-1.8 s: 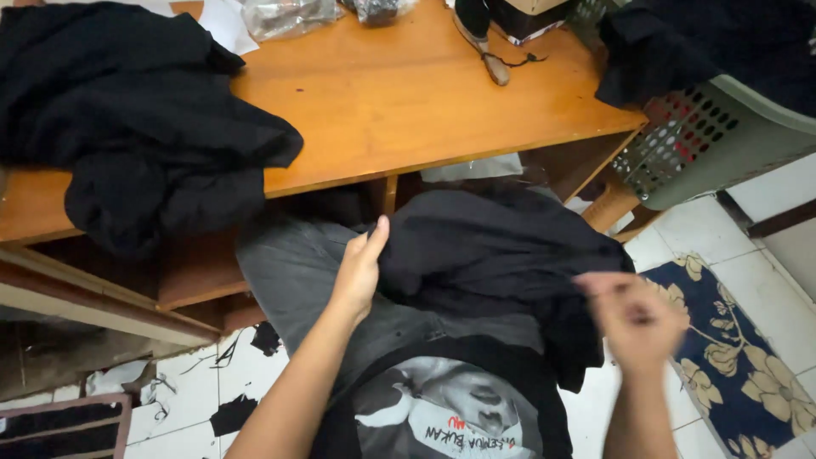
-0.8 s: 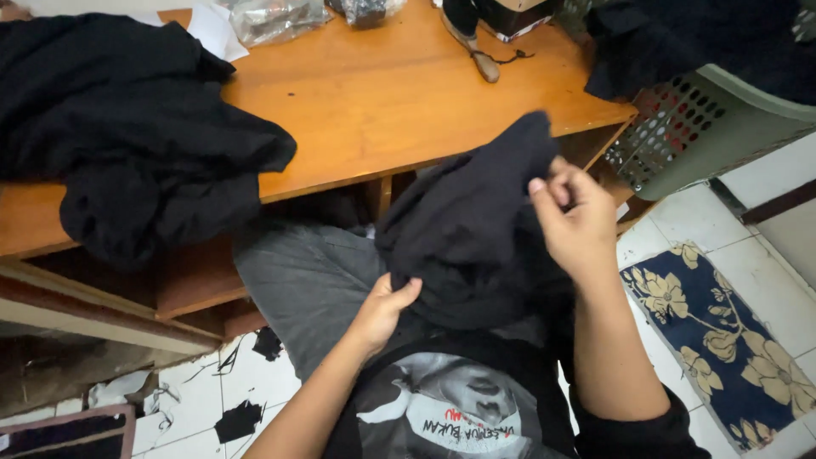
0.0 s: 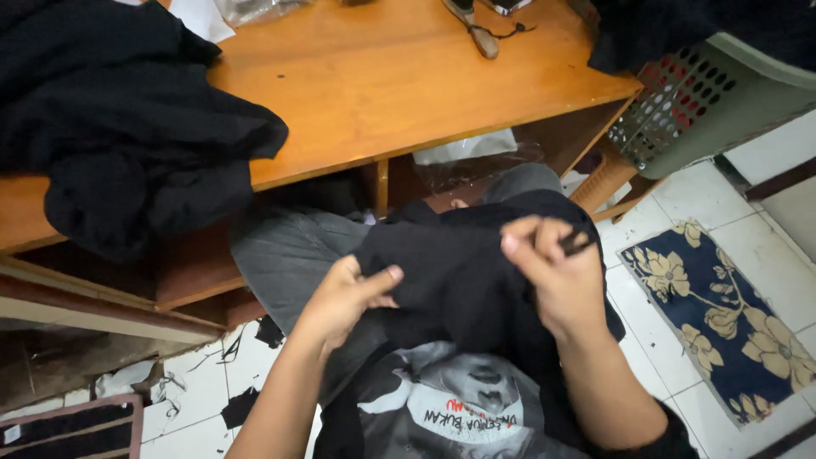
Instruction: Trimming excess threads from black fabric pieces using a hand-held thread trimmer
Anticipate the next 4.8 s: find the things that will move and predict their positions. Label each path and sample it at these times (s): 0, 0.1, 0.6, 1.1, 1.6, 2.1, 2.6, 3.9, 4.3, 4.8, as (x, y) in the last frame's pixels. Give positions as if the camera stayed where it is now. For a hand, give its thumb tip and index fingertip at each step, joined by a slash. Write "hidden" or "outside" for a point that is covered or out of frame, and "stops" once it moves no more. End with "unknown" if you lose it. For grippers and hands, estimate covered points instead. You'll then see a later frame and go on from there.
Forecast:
black fabric garment: (482, 268) (472, 269) (465, 260) (474, 237) (456, 265) (452, 260) (447, 267) (469, 259) (466, 263) (472, 269)
black thread trimmer snips: (573, 244) (559, 218) (557, 293) (530, 259) (553, 265) (576, 265) (572, 241) (477, 395) (490, 393) hidden
left hand: (401, 266)/(395, 264) (378, 253)/(376, 254) (320, 236)/(310, 249) (452, 292)/(454, 272) (392, 296)/(396, 316) (381, 326)/(371, 358) (383, 309)/(387, 322) (369, 317)/(374, 312) (383, 323)/(369, 330) (320, 303)/(343, 275)
right hand: (508, 238)/(556, 269) (500, 208)/(546, 242) (527, 292)/(567, 302) (491, 268)/(526, 277) (494, 289)/(553, 284) (512, 284)/(566, 287) (511, 250)/(558, 263) (468, 347)/(487, 368) (471, 356)/(488, 353) (497, 345)/(500, 369)

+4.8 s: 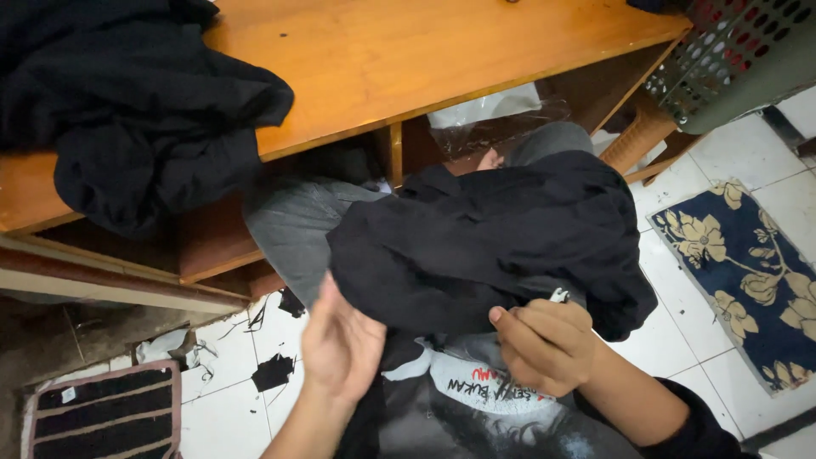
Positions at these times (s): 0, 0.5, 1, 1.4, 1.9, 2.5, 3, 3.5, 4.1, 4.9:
black fabric garment: (491, 240) (492, 241) (497, 236) (490, 232) (483, 228) (476, 230) (477, 230) (485, 228) (493, 226) (502, 226)
black thread trimmer snips: hidden hidden hidden hidden (500, 261) (540, 259) (537, 261) (540, 255) (535, 269) (574, 286)
left hand: (331, 278)/(354, 249) (455, 435)/(470, 312) (338, 254)/(367, 294) (440, 287)/(389, 222) (380, 281)/(326, 218) (411, 299)/(321, 225) (378, 284)/(329, 231) (415, 297)/(368, 257) (440, 293)/(451, 279) (392, 271)/(378, 242)
right hand: (519, 321)/(522, 346) (488, 307)/(500, 334) (485, 308)/(504, 336) (465, 342)/(482, 355) (459, 274)/(500, 281) (488, 272)/(529, 285) (489, 268)/(524, 286) (493, 258)/(527, 278) (485, 269)/(520, 290) (515, 273)/(557, 300)

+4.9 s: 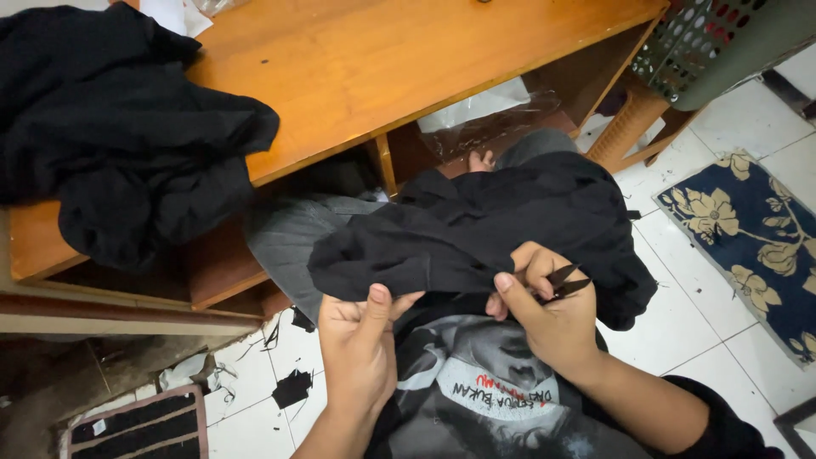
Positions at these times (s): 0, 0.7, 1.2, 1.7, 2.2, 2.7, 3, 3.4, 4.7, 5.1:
black thread trimmer snips: (562, 283) (522, 304) (474, 309) stops
left hand: (380, 285)/(367, 256) (437, 315)/(399, 309) (450, 323)/(414, 313) (455, 325)/(420, 325) (455, 322)/(408, 336) (452, 329)/(402, 336) (458, 332)/(424, 325) (457, 331)/(404, 344) (453, 324)/(426, 322) (448, 318)/(425, 335)
right hand: (503, 275)/(546, 299) (519, 321)/(506, 275) (483, 320)/(486, 308) (481, 318)/(482, 306) (482, 316)/(488, 312) (480, 316)/(487, 318) (480, 316)/(487, 320) (480, 316)/(492, 325) (477, 316)/(484, 317) (480, 317)/(485, 310)

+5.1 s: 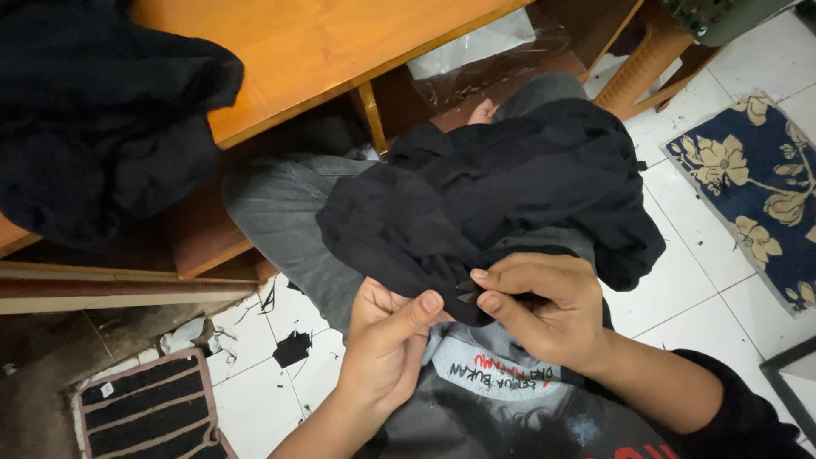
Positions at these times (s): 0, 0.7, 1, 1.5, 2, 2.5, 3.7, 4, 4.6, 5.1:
left hand: (443, 298)/(418, 317) (453, 302)/(455, 313) (452, 304)/(408, 312) (458, 310)/(409, 352) (459, 309)/(395, 351) (460, 311)/(440, 314) (448, 306)/(435, 324) (451, 308)/(437, 328) (453, 309)/(436, 330) (458, 310)/(438, 322)
right hand: (480, 298)/(485, 289) (479, 295)/(491, 300) (482, 297)/(493, 299) (478, 300)/(485, 297) (479, 300)/(494, 304) (474, 303)/(488, 301) (482, 297)/(492, 296) (478, 300)/(492, 301) (478, 300)/(492, 298) (478, 300)/(491, 305)

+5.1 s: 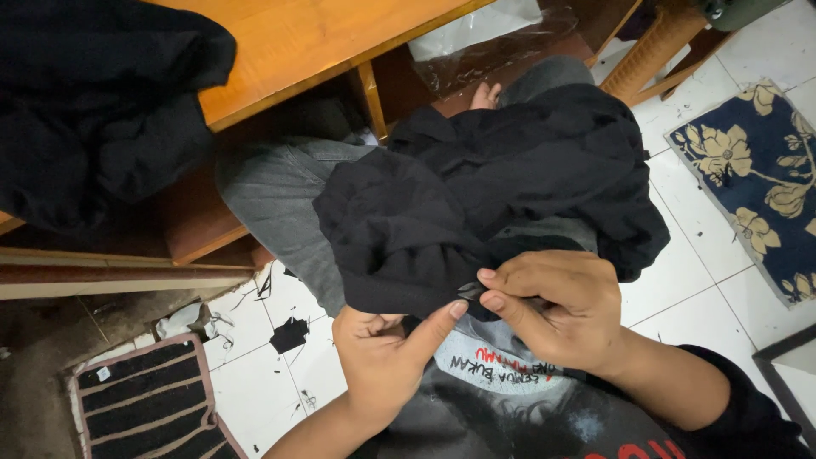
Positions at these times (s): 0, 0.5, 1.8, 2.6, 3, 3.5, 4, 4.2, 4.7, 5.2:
left hand: (460, 305)/(439, 317) (443, 297)/(403, 332) (454, 307)/(429, 323) (446, 302)/(423, 303) (452, 306)/(426, 317) (446, 302)/(423, 312) (456, 308)/(440, 313) (454, 307)/(434, 319) (440, 300)/(414, 319) (447, 306)/(424, 324)

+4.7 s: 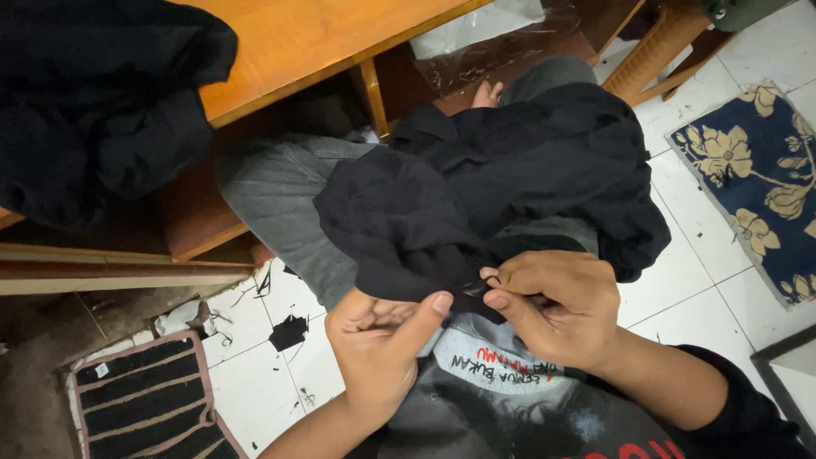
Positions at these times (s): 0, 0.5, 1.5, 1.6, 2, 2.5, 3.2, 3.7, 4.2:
left hand: (442, 298)/(416, 318) (450, 304)/(426, 323) (456, 304)/(434, 319) (456, 304)/(430, 317) (446, 294)/(403, 313) (455, 300)/(411, 325) (446, 294)/(400, 258) (451, 297)/(400, 264) (420, 283)/(365, 239)

